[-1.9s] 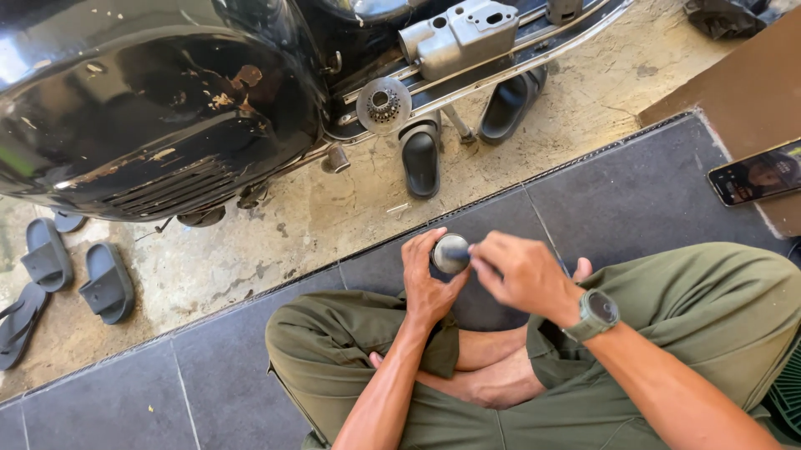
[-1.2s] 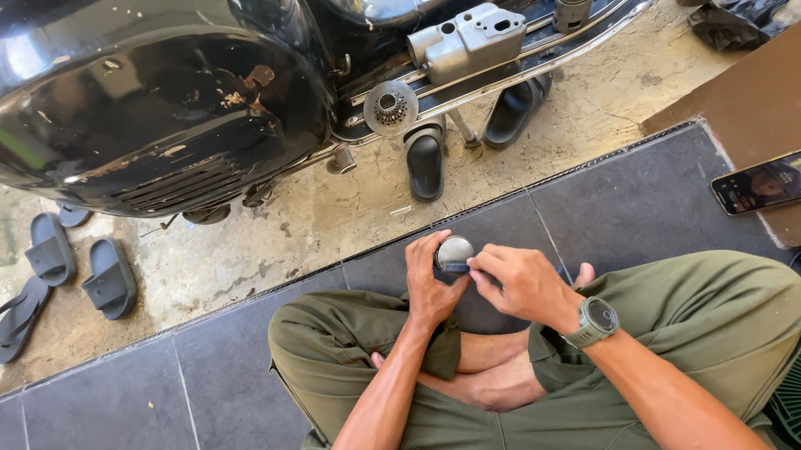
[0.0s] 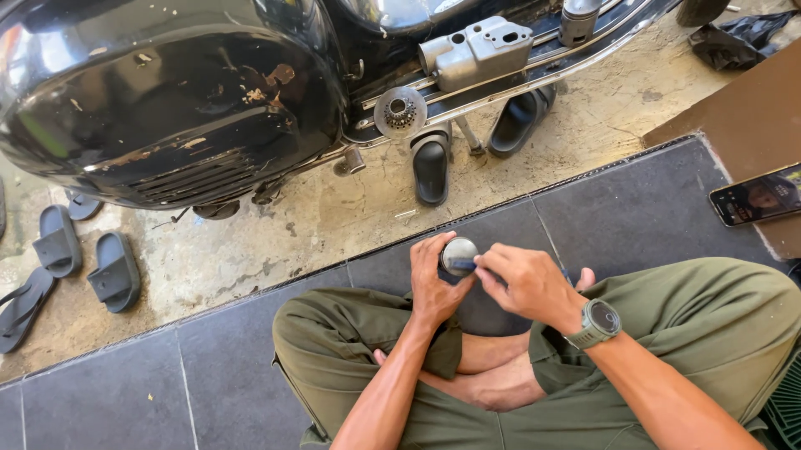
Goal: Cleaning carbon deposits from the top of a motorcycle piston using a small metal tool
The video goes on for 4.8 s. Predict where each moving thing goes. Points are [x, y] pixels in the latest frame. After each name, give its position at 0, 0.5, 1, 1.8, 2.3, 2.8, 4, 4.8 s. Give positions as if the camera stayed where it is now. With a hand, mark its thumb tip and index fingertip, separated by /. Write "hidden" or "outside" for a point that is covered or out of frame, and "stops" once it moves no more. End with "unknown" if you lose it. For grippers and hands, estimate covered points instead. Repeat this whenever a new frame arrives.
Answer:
metal piston: [458, 257] [449, 272] outside [529, 308] [567, 306] [566, 317] [568, 320] [610, 288]
small blue-handled wire brush: [486, 265] [486, 280] outside hidden hidden outside outside outside
green portable fan: [787, 410] [787, 410] [787, 410] [787, 410] outside outside outside outside
left hand: [480, 269]/[452, 235] [474, 287]/[442, 248] outside [535, 344]/[534, 277] [571, 339]/[576, 275] [576, 351]/[576, 288] [582, 356]/[579, 290] [631, 331]/[615, 260]
right hand: [481, 269]/[486, 269] [480, 290]/[489, 291] outside unknown

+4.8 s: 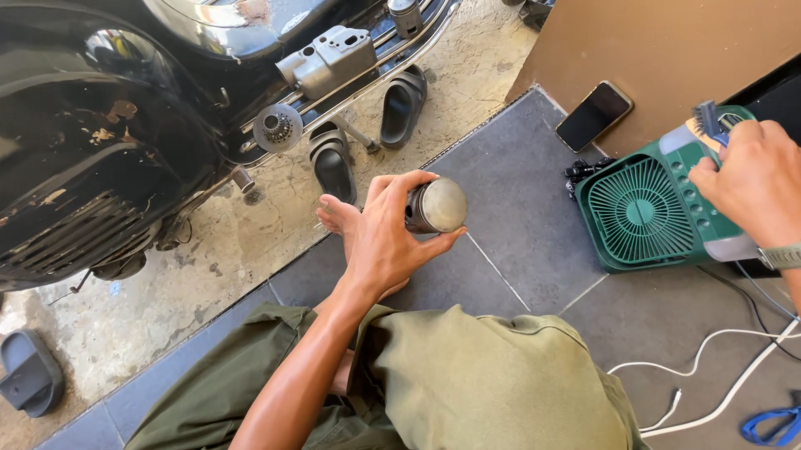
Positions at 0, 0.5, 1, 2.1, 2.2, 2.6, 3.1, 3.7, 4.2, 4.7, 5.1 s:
metal piston: [437, 206] [412, 210] [282, 245] [86, 140] [112, 156] [176, 175] [208, 187] [210, 184] [217, 191] stops
small blue-handled wire brush: [718, 135] [737, 134] [685, 100] [115, 21] [128, 53] [195, 117] [208, 153] [213, 148] [216, 165] [211, 164] [208, 166]
left hand: [462, 235]/[433, 183] [437, 238]/[409, 185] [306, 271]/[270, 220] [131, 161]/[59, 116] [148, 164]/[84, 128] [196, 175]/[169, 153] [234, 188]/[198, 170] [234, 188]/[201, 164] [241, 192]/[209, 170] [237, 196]/[200, 169] [238, 196]/[201, 171]
right hand: [710, 165]/[736, 158] [704, 165]/[749, 159] [641, 122]/[691, 121] [116, 29]/[155, 47] [125, 51]/[142, 55] [194, 122]/[188, 112] [196, 156]/[200, 158] [210, 152]/[212, 153] [205, 164]/[212, 170] stops

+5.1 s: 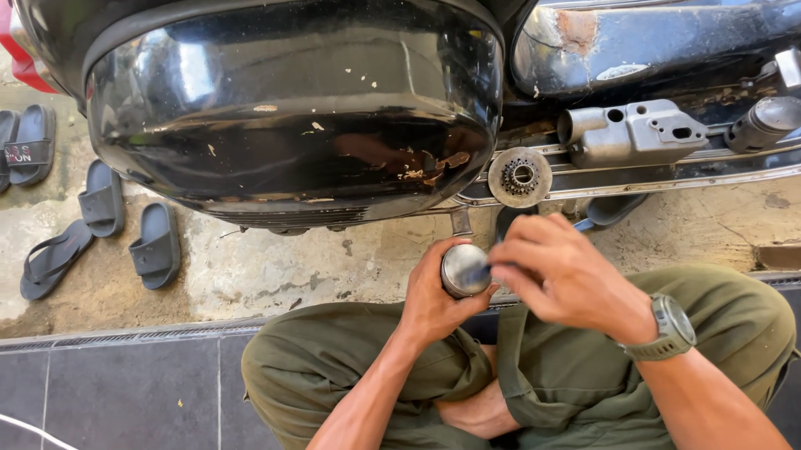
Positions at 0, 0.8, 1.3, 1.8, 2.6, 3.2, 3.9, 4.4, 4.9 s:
small blue-handled wire brush: [501, 264] [499, 276] [500, 252] [500, 256] [496, 280] [495, 280] [501, 252] stops
left hand: [492, 290]/[466, 239] [492, 292]/[466, 240] [493, 292]/[466, 240] [492, 292]/[468, 242] [489, 294]/[469, 243] [484, 288]/[462, 239] [485, 283]/[457, 235] stops
right hand: [497, 268]/[495, 262] [493, 277]/[490, 271] [496, 262]/[493, 257] [493, 261]/[489, 256] [487, 278]/[483, 274] [486, 281]/[483, 275] [496, 262]/[495, 258] stops

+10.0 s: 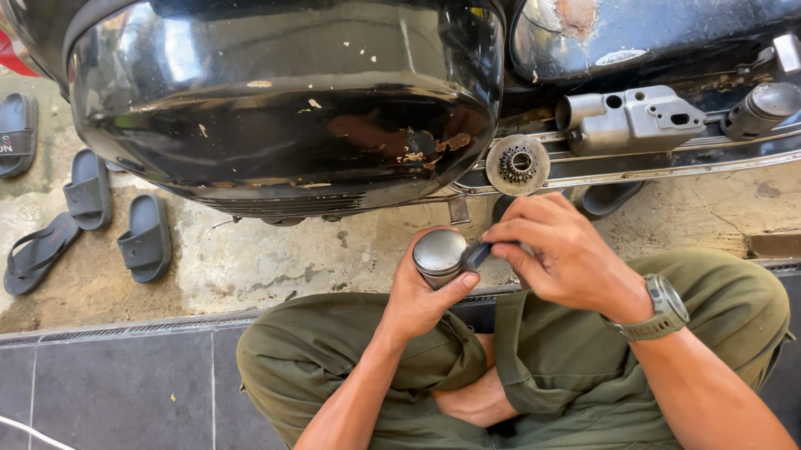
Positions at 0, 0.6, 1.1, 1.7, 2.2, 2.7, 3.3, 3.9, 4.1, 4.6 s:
metal piston: [441, 256] [443, 255] [442, 257] [449, 260] [451, 263] stops
left hand: [470, 278]/[448, 229] [477, 279]/[452, 230] [477, 280]/[451, 230] [487, 284]/[461, 233] [489, 284]/[463, 234] [489, 285]/[463, 235] [487, 282]/[463, 233] [488, 286]/[463, 237] stops
right hand: [491, 248]/[482, 242] [489, 255]/[480, 250] [493, 253]/[480, 247] [495, 258]/[483, 256] [495, 250]/[484, 246] [493, 248]/[484, 242] [490, 250]/[482, 245] [485, 263]/[478, 257] [491, 255]/[486, 249] [483, 255]/[486, 252]

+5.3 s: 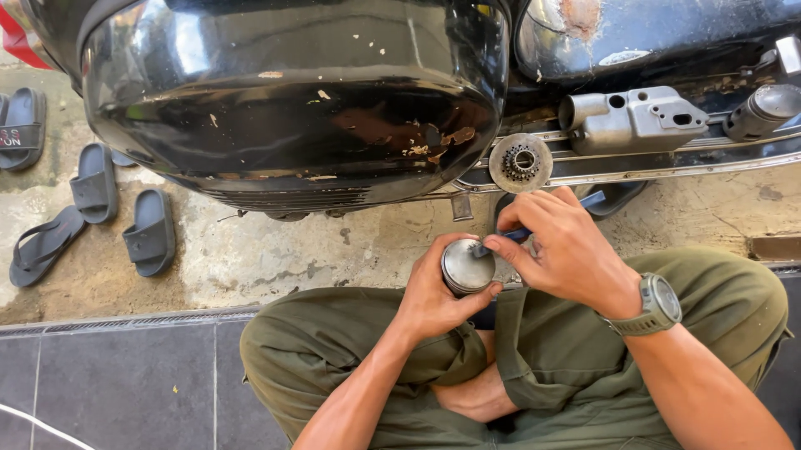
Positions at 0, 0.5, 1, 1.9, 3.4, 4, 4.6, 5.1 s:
small blue-handled wire brush: [508, 239] [508, 252] [509, 250] [514, 258] [511, 248] [507, 255] [509, 248] [510, 257]
left hand: [497, 290]/[473, 236] [494, 291]/[474, 238] [483, 288]/[478, 242] [480, 289]/[482, 246] [474, 291]/[476, 244] stops
right hand: [486, 245]/[500, 236] [482, 253]/[499, 246] [480, 265]/[502, 255] [471, 271]/[503, 265] [471, 250]/[504, 256] [463, 262]/[495, 265] [470, 251]/[501, 257] [460, 270]/[496, 271]

